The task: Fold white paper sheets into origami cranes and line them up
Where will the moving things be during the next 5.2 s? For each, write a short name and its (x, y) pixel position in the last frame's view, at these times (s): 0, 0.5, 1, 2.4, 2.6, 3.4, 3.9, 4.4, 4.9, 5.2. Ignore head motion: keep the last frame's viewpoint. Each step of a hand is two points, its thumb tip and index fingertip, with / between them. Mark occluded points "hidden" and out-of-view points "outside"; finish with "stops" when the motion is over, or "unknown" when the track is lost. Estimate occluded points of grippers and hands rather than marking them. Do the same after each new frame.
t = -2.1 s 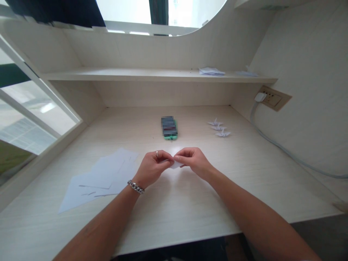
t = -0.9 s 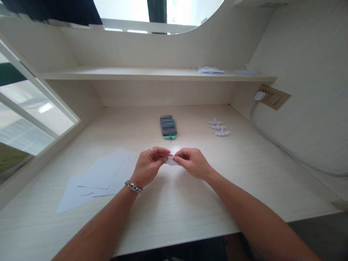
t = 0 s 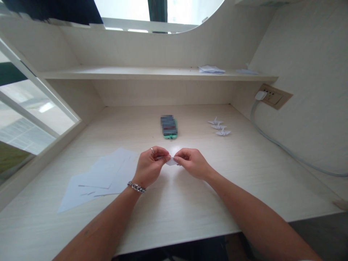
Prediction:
partly folded white origami paper: (172, 162) (173, 160) (172, 159) (170, 154) (173, 157) (173, 154) (173, 153) (173, 155) stops
left hand: (172, 156)/(167, 154) (173, 157)/(173, 160) (169, 156)/(169, 159) (171, 154)/(170, 155) (174, 155)/(174, 156) (174, 157)/(172, 151) (174, 156)/(172, 151) (174, 157)/(172, 153) (175, 159)/(175, 156) (176, 159)/(175, 157)
right hand: (175, 158)/(174, 161) (177, 158)/(176, 160) (183, 158)/(181, 161) (175, 159)/(175, 162) (175, 159)/(176, 162) (176, 156)/(173, 151) (177, 154)/(174, 149) (177, 155)/(173, 152) (174, 159)/(175, 157) (175, 160)/(174, 157)

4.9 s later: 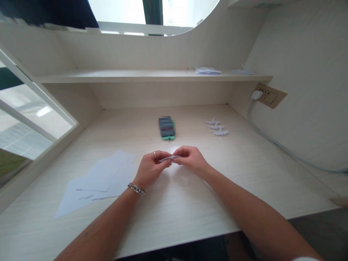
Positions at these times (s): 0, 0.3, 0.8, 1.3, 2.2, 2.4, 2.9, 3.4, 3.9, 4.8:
left hand: (173, 160)/(172, 158) (174, 160)/(173, 158) (173, 160)/(171, 158) (173, 161)/(170, 159) (173, 161)/(172, 160) (174, 159)/(172, 158) (173, 158)/(172, 157) (173, 157)/(170, 156) (165, 151)/(165, 148) (172, 158)/(169, 155)

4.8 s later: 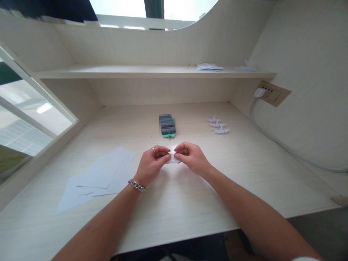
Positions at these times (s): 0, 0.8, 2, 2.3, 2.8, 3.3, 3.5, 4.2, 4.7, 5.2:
partly folded white origami paper: (173, 158) (171, 160) (173, 163) (171, 162) (173, 162) (173, 160) (172, 159) (169, 152) (172, 151) (173, 155)
left hand: (173, 156)/(169, 153) (172, 156)/(168, 152) (174, 162)/(170, 158) (169, 162)/(170, 156) (172, 161)/(168, 159) (170, 160)/(167, 157) (170, 159)/(167, 155) (168, 153)/(163, 149) (173, 155)/(172, 151) (171, 155)/(169, 151)
right hand: (174, 155)/(175, 152) (174, 156)/(175, 160) (175, 161)/(175, 164) (177, 159)/(177, 164) (182, 161)/(179, 165) (179, 156)/(178, 158) (177, 156)/(176, 156) (184, 139)/(186, 140) (170, 155)/(169, 149) (175, 155)/(172, 157)

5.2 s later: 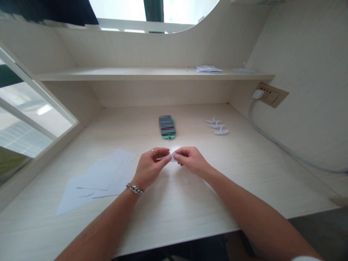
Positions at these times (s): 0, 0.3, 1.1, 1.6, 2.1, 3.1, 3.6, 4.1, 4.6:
partly folded white origami paper: (172, 156) (172, 158) (172, 160) (172, 160) (172, 159) (170, 156) (171, 157) (171, 160) (173, 164)
left hand: (171, 156)/(169, 152) (173, 158)/(172, 156) (171, 160)/(171, 159) (172, 159)/(169, 155) (173, 158)/(170, 156) (169, 156)/(166, 154) (169, 156)/(166, 154) (170, 158)/(170, 152) (171, 162)/(172, 166)

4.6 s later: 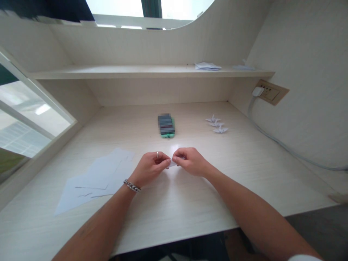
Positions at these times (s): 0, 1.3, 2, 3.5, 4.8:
partly folded white origami paper: (172, 163) (171, 164) (173, 149) stops
left hand: (170, 161)/(171, 165) (168, 161)/(169, 165) (160, 147)/(160, 149) (169, 154)/(167, 152) (170, 155)/(171, 154)
right hand: (174, 158)/(173, 163) (178, 162)/(177, 166) (175, 149)/(175, 152) (174, 154)/(173, 155) (172, 153)/(169, 153)

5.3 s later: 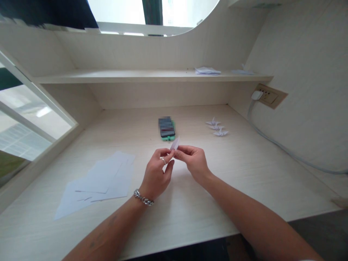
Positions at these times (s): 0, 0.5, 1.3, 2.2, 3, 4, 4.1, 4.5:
partly folded white origami paper: (175, 146) (179, 147) (172, 151) (170, 154) (170, 155) (166, 156) stops
left hand: (172, 161)/(178, 151) (169, 156)/(169, 153) (170, 157)/(171, 157) (172, 156)/(168, 157) (175, 158)/(173, 158) (170, 154)/(168, 156) stops
right hand: (174, 151)/(172, 148) (177, 149)/(178, 149) (172, 155)/(173, 154) (169, 160)/(169, 155) (171, 157)/(171, 159) (171, 158)/(173, 164) (172, 158)/(175, 165) (173, 153)/(175, 162)

